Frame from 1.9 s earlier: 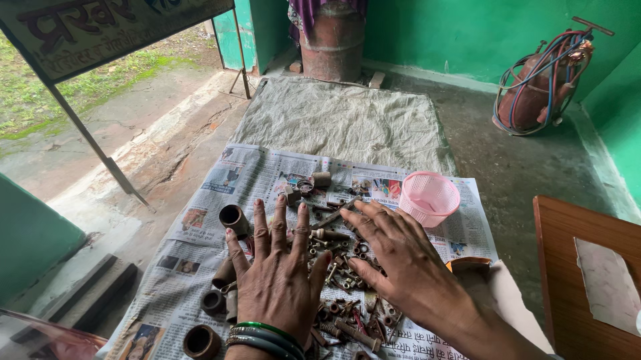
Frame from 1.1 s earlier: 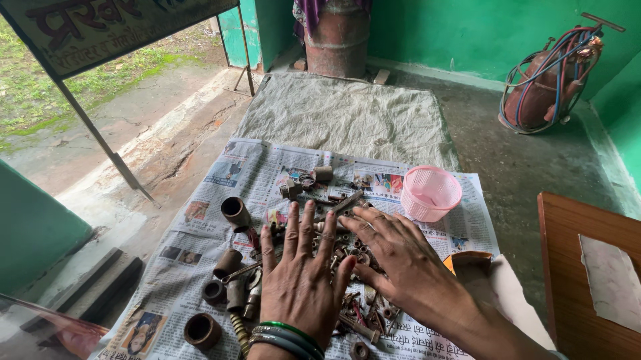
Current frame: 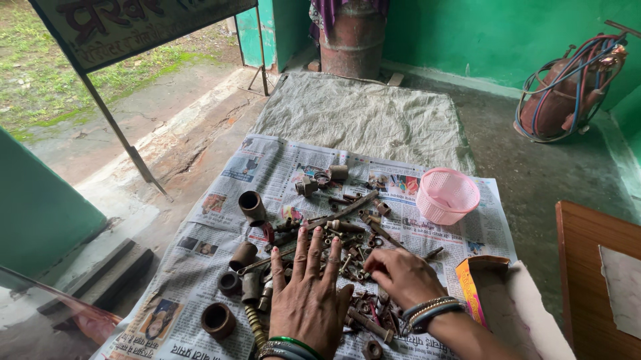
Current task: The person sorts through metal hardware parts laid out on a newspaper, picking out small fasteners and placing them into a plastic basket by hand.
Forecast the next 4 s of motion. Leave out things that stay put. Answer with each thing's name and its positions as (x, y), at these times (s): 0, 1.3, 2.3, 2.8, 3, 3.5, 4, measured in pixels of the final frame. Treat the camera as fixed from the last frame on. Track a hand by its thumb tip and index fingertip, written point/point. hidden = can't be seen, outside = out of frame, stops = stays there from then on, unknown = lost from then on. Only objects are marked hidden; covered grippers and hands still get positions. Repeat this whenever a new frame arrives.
thin rusty nail: hidden hidden (421, 198) (447, 191) (432, 190) (434, 195) (434, 195)
left hand: (351, 287)/(333, 236) (367, 264)/(348, 205) (390, 221)/(373, 170) (397, 212)/(381, 167) (399, 217)/(383, 170) (390, 245)/(373, 196) (375, 271)/(356, 221)
right hand: (374, 272)/(371, 269) (378, 261)/(385, 243) (433, 202)/(432, 200) (451, 200)/(454, 185) (448, 202)/(445, 187) (401, 259)/(395, 256) (386, 303)/(384, 287)

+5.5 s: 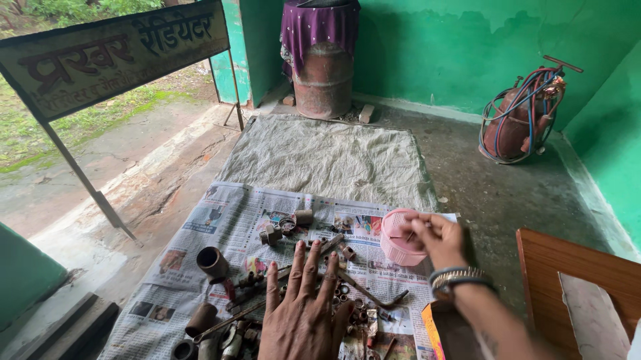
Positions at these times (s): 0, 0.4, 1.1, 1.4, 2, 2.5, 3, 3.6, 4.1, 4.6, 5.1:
small rusty nail: hidden hidden (364, 269) (391, 223) hidden hidden hidden hidden hidden hidden hidden
left hand: (352, 302)/(330, 253) (354, 303)/(333, 253) (345, 330)/(322, 275) (342, 323)/(316, 268) (334, 320)/(306, 265) (329, 322)/(302, 270) (327, 326)/(301, 270) (331, 324)/(306, 270) (328, 331)/(303, 276) (316, 333)/(292, 275) (327, 326)/(301, 269)
right hand: (417, 222)/(409, 218) (386, 271)/(377, 263) (363, 276)/(360, 274) (396, 230)/(395, 221) (405, 227)/(403, 219) (348, 358)/(345, 343) (366, 324)/(351, 303) (411, 224)/(410, 214) (350, 350)/(361, 343) (383, 275)/(380, 270) (386, 269)/(380, 265)

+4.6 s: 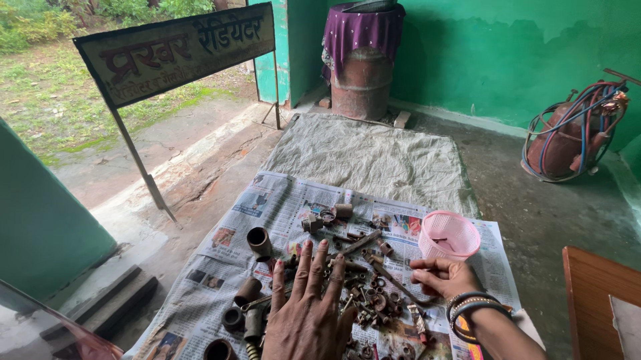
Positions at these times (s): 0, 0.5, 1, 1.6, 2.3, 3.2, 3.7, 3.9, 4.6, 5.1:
small dark screw: (414, 268) (413, 262) (404, 272) (403, 293) hidden hidden hidden hidden hidden hidden
small metal nail: hidden hidden hidden hidden hidden hidden (388, 286) (383, 280) (411, 274) (467, 225)
left hand: (357, 310)/(339, 254) (368, 304)/(348, 249) (381, 300)/(358, 244) (384, 297)/(367, 241) (375, 297)/(356, 245) (356, 308)/(336, 253) (353, 311)/(334, 256) (354, 317)/(338, 255) (364, 309)/(345, 252) (365, 299)/(350, 242)
right hand: (418, 272)/(415, 267) (423, 265)/(416, 262) (406, 271)/(406, 274) (407, 284)/(404, 278) (423, 255)/(418, 242) (389, 340)/(395, 333) (388, 291)/(388, 284) (391, 285)/(387, 274) (415, 271)/(401, 256) (473, 237)/(468, 220)

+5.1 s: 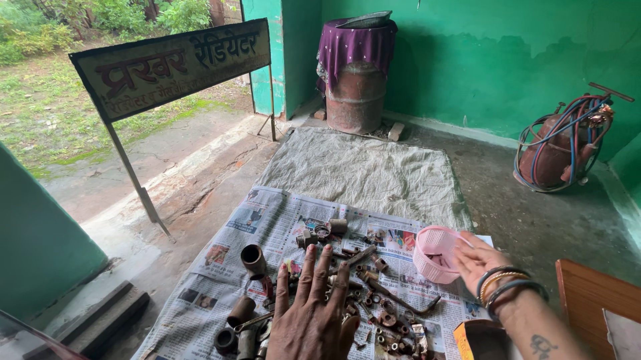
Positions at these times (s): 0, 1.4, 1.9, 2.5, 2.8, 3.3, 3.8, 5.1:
small metal nail: hidden hidden hidden hidden hidden (389, 289) (409, 277) hidden
left hand: (360, 321)/(344, 261) (319, 336)/(299, 276) (322, 338)/(304, 278) (324, 336)/(311, 273) (327, 337)/(315, 274) (330, 339)/(319, 274) (352, 329)/(341, 265) (351, 329)/(339, 267)
right hand: (468, 253)/(462, 235) (370, 320)/(360, 326) (363, 325)/(363, 319) (374, 301)/(379, 300) (359, 328)/(367, 317) (385, 292)/(383, 282) (411, 279)/(407, 285) (399, 298)/(389, 278)

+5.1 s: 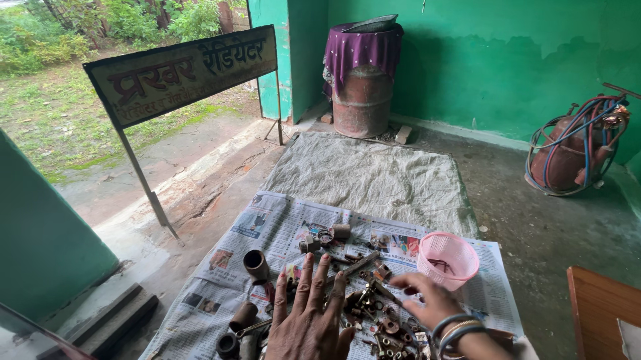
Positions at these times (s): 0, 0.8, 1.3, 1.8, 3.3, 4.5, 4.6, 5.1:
slim metal screw: hidden hidden (377, 317) (400, 275) hidden hidden hidden hidden
long rusty nail: hidden hidden hidden hidden hidden (416, 338) (418, 335) (458, 268)
left hand: (352, 337)/(341, 274) (339, 343)/(324, 281) (334, 346)/(322, 281) (347, 340)/(337, 276) (366, 345)/(355, 280) (374, 359)/(365, 289) outside/(364, 290) (352, 356)/(344, 287)
right hand: (403, 305)/(393, 285) (367, 327)/(376, 331) (377, 301)/(382, 301) (399, 284)/(398, 268) (472, 261)/(483, 255) (413, 317)/(411, 313) (416, 318)/(412, 308) (464, 243)/(463, 237)

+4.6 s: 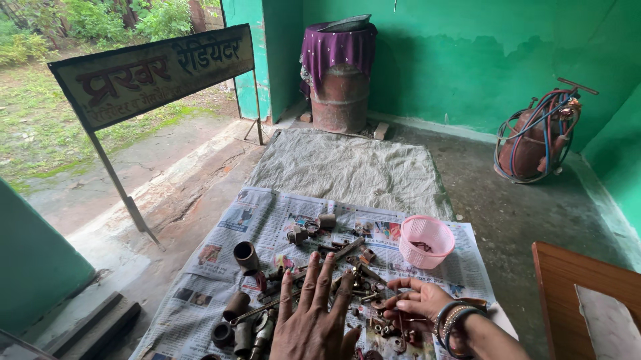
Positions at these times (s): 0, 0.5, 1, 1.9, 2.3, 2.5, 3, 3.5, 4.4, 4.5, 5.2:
long rusty nail: (400, 313) (433, 249) hidden hidden hidden hidden hidden hidden hidden hidden hidden
small rusty fastener: hidden hidden hidden hidden hidden hidden hidden (359, 306) (404, 238) (408, 239) hidden
left hand: (357, 336)/(347, 271) (339, 334)/(329, 270) (326, 330)/(315, 267) (321, 337)/(309, 272) (320, 340)/(307, 278) (320, 343)/(306, 277) (325, 336)/(311, 273) (323, 337)/(310, 274) (336, 331)/(323, 267) (339, 329)/(325, 265) (347, 329)/(332, 266)
right hand: (397, 297)/(393, 288) (438, 226)/(437, 220) (426, 237)/(411, 225) (345, 301)/(346, 292) outside/(330, 353) (335, 355)/(334, 338) (335, 356)/(344, 349) (359, 296)/(365, 292) (408, 239)/(396, 234) (411, 241)/(401, 233) (452, 219)/(452, 209)

